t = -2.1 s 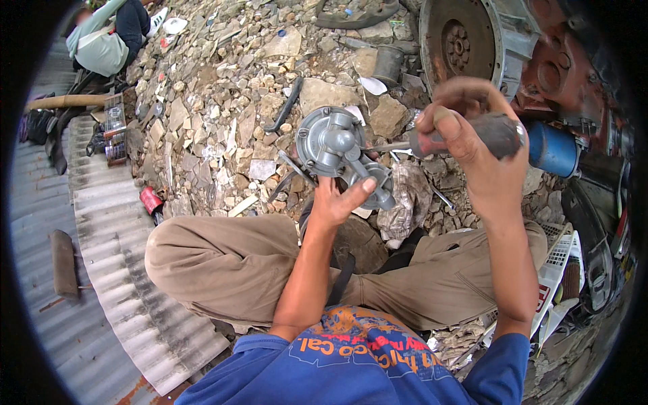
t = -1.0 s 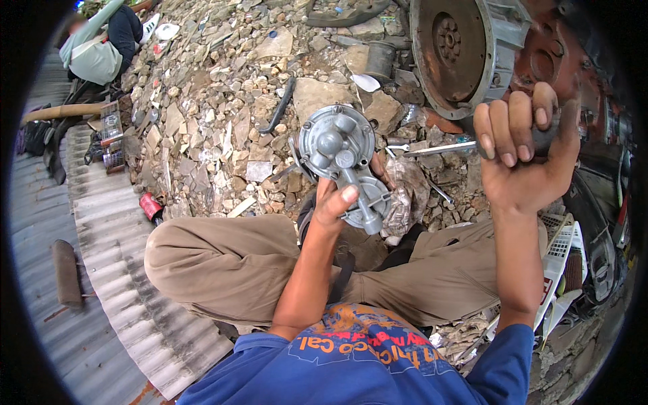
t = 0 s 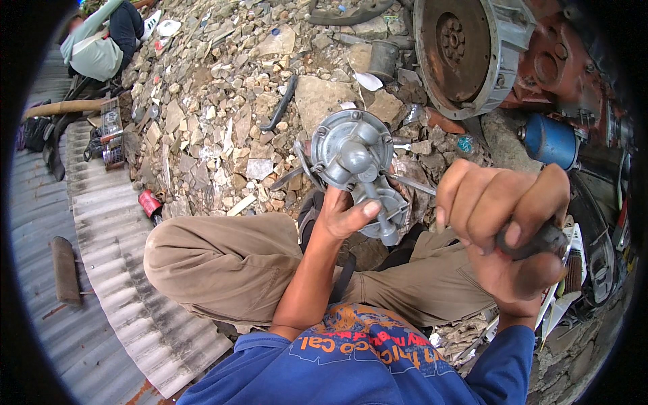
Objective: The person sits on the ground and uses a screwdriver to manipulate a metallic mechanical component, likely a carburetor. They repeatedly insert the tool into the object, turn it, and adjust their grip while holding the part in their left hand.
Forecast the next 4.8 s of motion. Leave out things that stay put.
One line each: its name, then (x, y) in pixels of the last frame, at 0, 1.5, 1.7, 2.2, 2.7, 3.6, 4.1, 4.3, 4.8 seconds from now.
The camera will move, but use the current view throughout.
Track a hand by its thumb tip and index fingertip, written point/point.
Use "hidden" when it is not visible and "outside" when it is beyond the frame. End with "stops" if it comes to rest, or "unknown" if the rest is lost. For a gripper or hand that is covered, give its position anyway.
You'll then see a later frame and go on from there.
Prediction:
silver metal carburetor-like pump: (359, 170) (333, 157) (335, 164) (336, 174) (326, 173) (344, 169) (353, 168) (347, 161) (362, 154)
screwdriver with worn red and black handle: (481, 215) (511, 146) (487, 142) (482, 145) (482, 157) (451, 202) (450, 178) (450, 154) (458, 131)
left hand: (374, 207)/(376, 152) (354, 186)/(362, 147) (362, 201)/(368, 158) (362, 220)/(374, 167) (344, 219)/(370, 170) (368, 205)/(370, 150) (381, 200)/(366, 157) (379, 189)/(358, 147) (393, 173)/(379, 155)
right hand: (553, 304)/(518, 233) (595, 141)/(576, 168) (540, 105)/(527, 125) (517, 99)/(513, 124) (573, 137)/(549, 152) (588, 267)/(531, 237) (553, 161)/(509, 187) (542, 115)/(510, 141) (532, 87)/(509, 104)

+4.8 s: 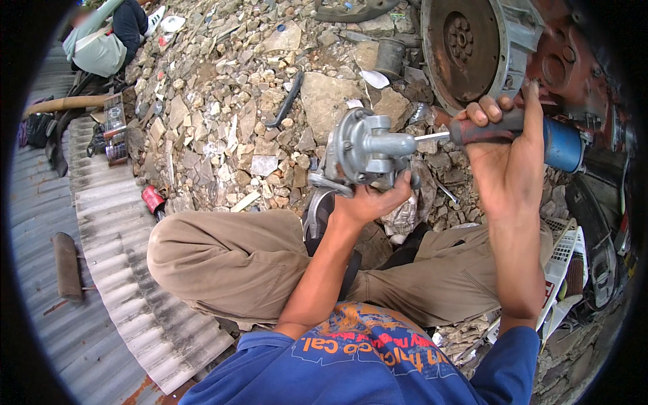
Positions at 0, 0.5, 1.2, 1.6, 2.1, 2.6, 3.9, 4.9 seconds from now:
silver metal carburetor-like pump: (369, 152) (333, 160) (355, 173) (362, 172) (375, 169) (336, 159) (326, 140) (316, 162)
screwdriver with worn red and black handle: (466, 132) (491, 151) (480, 204) (459, 211) (466, 178) (489, 132) (422, 131) hidden
left hand: (399, 172)/(385, 153) (350, 193)/(365, 162) (374, 219)/(385, 162) (381, 214)/(383, 163) (393, 208)/(384, 156) (358, 194)/(370, 152) (344, 151)/(333, 129) (320, 177)/(344, 160)
right hand: (540, 89)/(518, 106) (575, 101)/(555, 127) (595, 238)/(566, 238) (547, 322)/(521, 270) (557, 152)/(525, 180) (559, 94)/(551, 112) (427, 101)/(420, 112) (354, 137)/(355, 132)

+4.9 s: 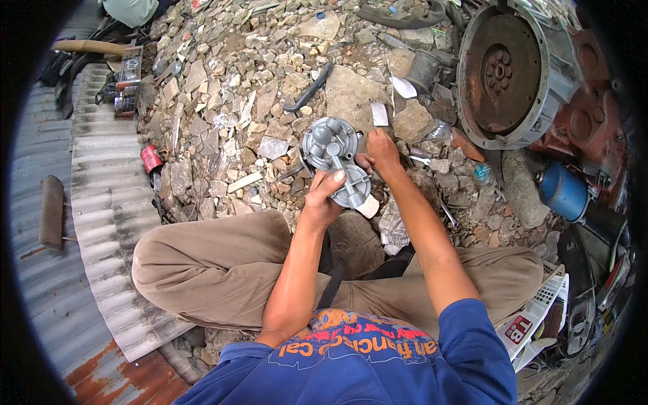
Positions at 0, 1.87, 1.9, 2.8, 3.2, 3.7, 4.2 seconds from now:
silver metal carburetor-like pump: (335, 157) (403, 155) (403, 154) (400, 151) (405, 154) stops
left hand: (338, 174)/(363, 161) (424, 193)/(419, 152) stops
right hand: (369, 140)/(370, 136) (435, 172)/(433, 156) stops

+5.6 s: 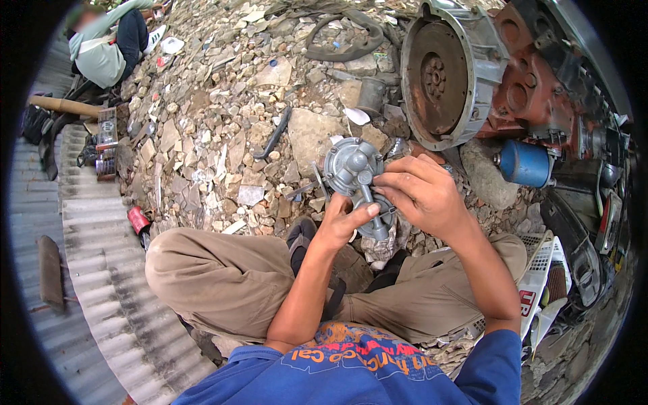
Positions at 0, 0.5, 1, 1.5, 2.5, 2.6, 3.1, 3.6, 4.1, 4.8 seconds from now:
silver metal carburetor-like pump: (359, 180) (360, 177) (362, 177) (354, 175) (326, 174) (333, 170) (338, 165) (337, 168) (342, 168) (342, 172)
screwdriver with worn red and black handle: hidden hidden hidden hidden hidden hidden (428, 140) (422, 162) (419, 163) (412, 169)
left hand: (374, 207)/(375, 176) (377, 195)/(378, 181) (376, 195)/(380, 181) (364, 193)/(373, 175) (342, 190)/(352, 170) (350, 188)/(358, 167) (364, 184)/(360, 159) (362, 187)/(356, 164) (366, 187)/(357, 169) (363, 197)/(347, 173)
right hand: (387, 192)/(383, 179) (392, 185)/(388, 173) (386, 186)/(388, 174) (383, 181)/(382, 165) (359, 211)/(353, 190) (357, 209)/(352, 186) (424, 140)/(443, 111) (422, 168)/(466, 129) (416, 169)/(460, 133) (419, 170)/(441, 147)

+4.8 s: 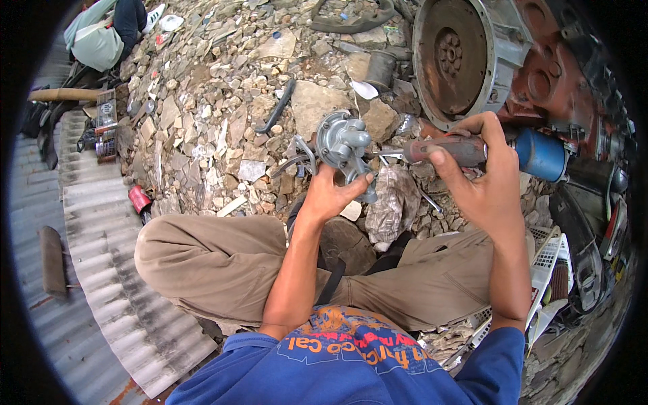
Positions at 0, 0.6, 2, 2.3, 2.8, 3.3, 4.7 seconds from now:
silver metal carburetor-like pump: (346, 149) (335, 148) (359, 156) (373, 167) (385, 130) (377, 140) (390, 218)
screwdriver with worn red and black handle: (425, 151) (418, 149) hidden hidden (412, 120) hidden (446, 178)
left hand: (368, 177)/(352, 150) (361, 171)/(344, 149) (371, 160)/(379, 161) (379, 161)/(390, 162) (396, 131)/(409, 119) (389, 153)/(410, 152) (376, 203)/(387, 202)
right hand: (433, 153)/(458, 129) (439, 162)/(455, 131) (415, 225)/(419, 220) (422, 207)/(422, 203) (391, 168)/(423, 128) (392, 185)/(408, 135) (431, 234)/(411, 168)

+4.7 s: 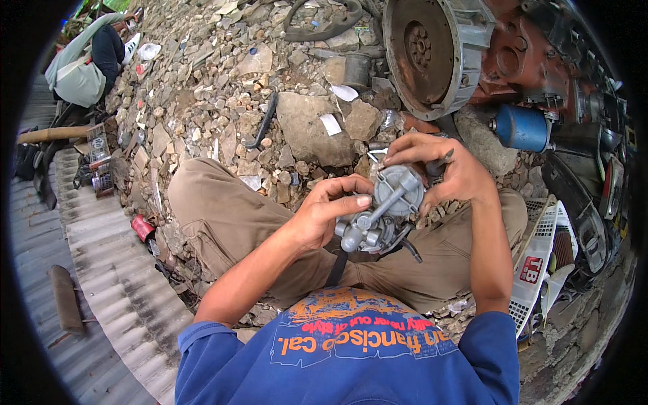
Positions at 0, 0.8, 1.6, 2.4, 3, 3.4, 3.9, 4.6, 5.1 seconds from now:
silver metal carburetor-like pump: (381, 210) (333, 134) (365, 135) (329, 127) (318, 116) (326, 117) (328, 119) (338, 122) (349, 128)
screwdriver with worn red and black handle: (427, 165) (399, 168) (399, 167) (418, 159) (422, 190) (422, 175) (380, 153) (390, 150) (397, 159)
left hand: (365, 198)/(377, 196) (303, 128)/(328, 124) (339, 130)/(370, 134) (316, 126)/(340, 131) (290, 123)/(316, 116) (295, 128)/(315, 118) (303, 129)/(324, 128) (317, 137)/(334, 127) (328, 144)/(341, 130)
right hand: (422, 219)/(393, 161) (392, 136)/(371, 122) (404, 116)/(381, 117) (409, 112)/(401, 123) (419, 172)/(405, 158) (420, 170)/(402, 136) (401, 185)/(374, 122) (418, 183)/(391, 123) (425, 190)/(401, 133)

